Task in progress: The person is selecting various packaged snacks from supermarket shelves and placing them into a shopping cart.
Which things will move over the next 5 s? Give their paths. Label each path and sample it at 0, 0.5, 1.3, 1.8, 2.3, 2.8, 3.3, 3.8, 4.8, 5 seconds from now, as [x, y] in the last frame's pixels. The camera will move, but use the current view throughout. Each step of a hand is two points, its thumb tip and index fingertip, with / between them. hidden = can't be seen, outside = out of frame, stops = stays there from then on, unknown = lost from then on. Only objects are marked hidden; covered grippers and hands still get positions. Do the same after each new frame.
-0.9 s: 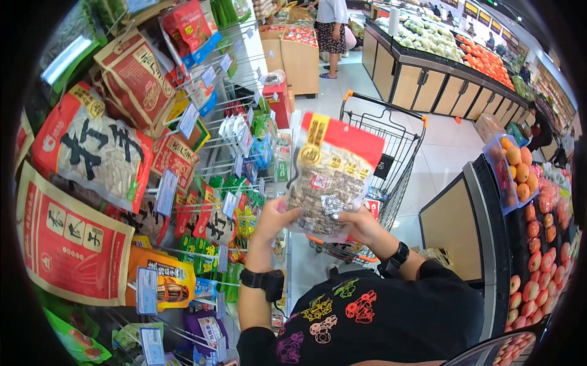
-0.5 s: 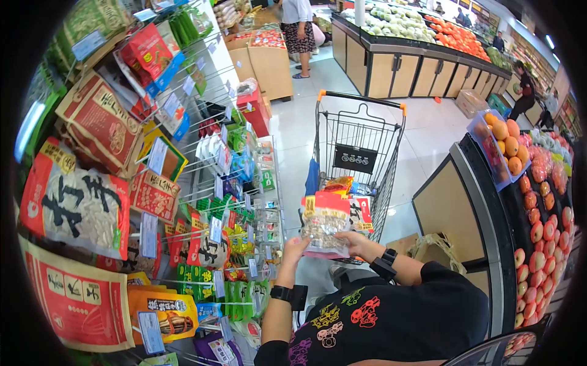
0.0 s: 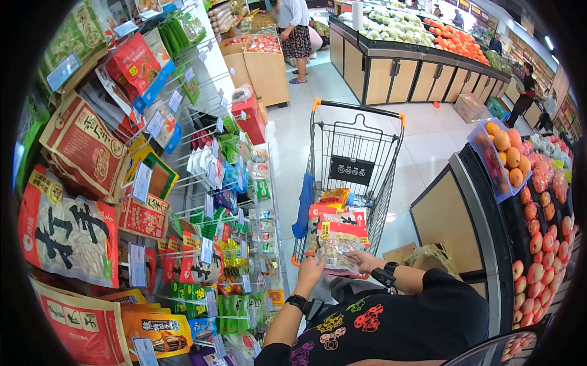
red-topped clear bag of sunflower seeds: [341, 247] [332, 230] [332, 232] [329, 245] [338, 249] [339, 251] [342, 247] [342, 252] [340, 244] [338, 244]
left hand: [324, 259]/[314, 260] [328, 255]/[316, 250] [328, 255]/[316, 248] [328, 280]/[319, 266] [330, 294]/[323, 274] [330, 295]/[323, 274] [332, 295]/[323, 276] [334, 293]/[328, 284] [331, 285]/[327, 277] [330, 285]/[325, 276]
right hand: [346, 256]/[343, 258] [340, 244]/[339, 245] [343, 242]/[343, 247] [338, 258]/[344, 245] [348, 267]/[352, 256] [349, 270]/[355, 258] [350, 266]/[355, 261] [350, 270]/[356, 270] [347, 261]/[351, 262] [347, 260]/[351, 261]

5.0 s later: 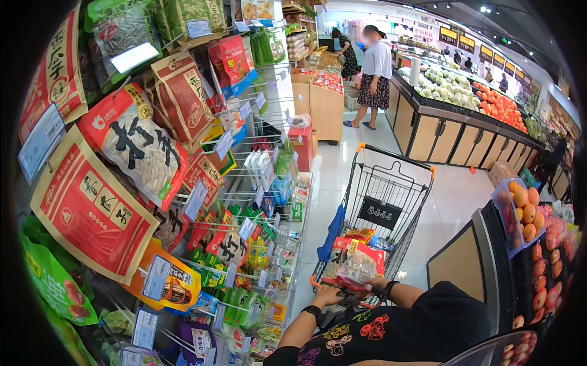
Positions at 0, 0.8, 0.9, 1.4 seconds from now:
left hand: [342, 299]/[339, 292] [326, 331]/[323, 323] [319, 341]/[318, 339] [305, 360]/[304, 363]
right hand: [363, 282]/[365, 285] [355, 293]/[368, 288] [351, 297]/[363, 290] [346, 300]/[353, 294]

